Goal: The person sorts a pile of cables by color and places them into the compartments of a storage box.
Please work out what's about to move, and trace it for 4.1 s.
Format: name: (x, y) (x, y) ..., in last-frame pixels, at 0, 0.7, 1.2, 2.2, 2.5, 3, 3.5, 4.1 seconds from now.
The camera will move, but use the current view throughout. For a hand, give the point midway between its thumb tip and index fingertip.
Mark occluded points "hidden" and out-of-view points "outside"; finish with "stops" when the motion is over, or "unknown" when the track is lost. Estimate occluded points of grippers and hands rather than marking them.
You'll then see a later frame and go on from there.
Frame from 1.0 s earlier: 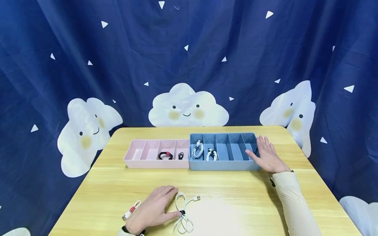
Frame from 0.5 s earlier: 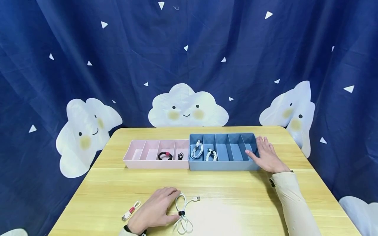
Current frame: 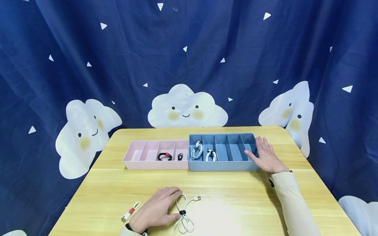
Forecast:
white cable with black tie: (183, 213) (184, 212) (182, 210) (179, 206) (179, 204) (179, 200) (179, 193) (181, 184)
left hand: (180, 205) (182, 204) (181, 202) (178, 198) (177, 195) (176, 192) (176, 185) (178, 175)

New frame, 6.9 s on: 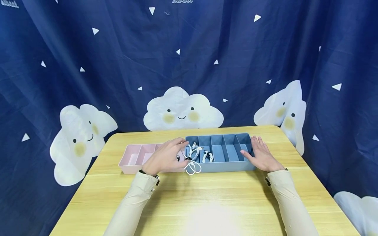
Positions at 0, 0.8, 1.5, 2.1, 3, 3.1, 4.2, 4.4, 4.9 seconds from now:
white cable with black tie: (191, 159) (195, 155) (198, 152) (199, 151) (204, 150) (204, 150) (212, 151) (213, 151) (215, 152)
left hand: (187, 152) (191, 147) (195, 144) (197, 144) (201, 143) (201, 143) (209, 146) (209, 148) (211, 149)

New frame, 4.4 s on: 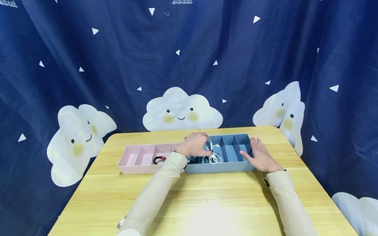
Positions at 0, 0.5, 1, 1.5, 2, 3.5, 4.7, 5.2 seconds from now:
left hand: (209, 148) (211, 150) (210, 148) (213, 147) (213, 146) (194, 143) (155, 159) (137, 172)

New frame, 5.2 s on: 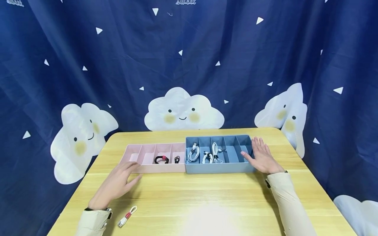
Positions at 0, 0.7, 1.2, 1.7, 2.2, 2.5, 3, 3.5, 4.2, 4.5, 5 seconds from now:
left hand: (139, 171) (125, 196) (125, 206) (130, 211) (122, 216) (123, 219) (126, 222) (127, 223) stops

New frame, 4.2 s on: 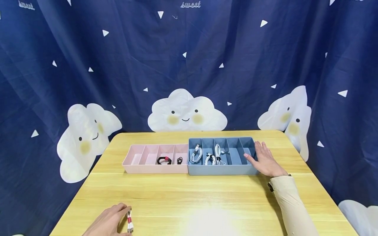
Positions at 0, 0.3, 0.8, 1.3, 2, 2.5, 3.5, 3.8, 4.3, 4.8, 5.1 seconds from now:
small white cable with red tie: (129, 220) (130, 220) (132, 218) (136, 214) (140, 211) (143, 209) (150, 202) (152, 198) (157, 193) (162, 185) (163, 180)
left hand: (131, 223) (131, 223) (132, 221) (135, 217) (139, 214) (142, 212) (149, 204) (151, 200) (156, 194) (160, 186) (162, 181)

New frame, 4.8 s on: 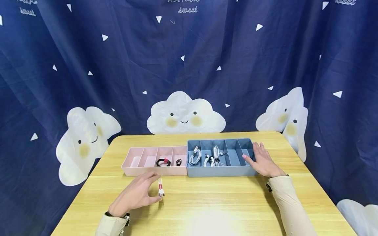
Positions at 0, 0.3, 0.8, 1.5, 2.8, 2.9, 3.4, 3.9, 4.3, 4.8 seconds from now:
small white cable with red tie: (161, 187) (162, 182) (167, 173) (175, 162) (202, 145) (204, 144) (211, 144) (219, 145) (227, 148) (229, 152)
left hand: (159, 187) (161, 182) (165, 173) (174, 162) (202, 146) (203, 145) (210, 145) (220, 146) (228, 149) (230, 153)

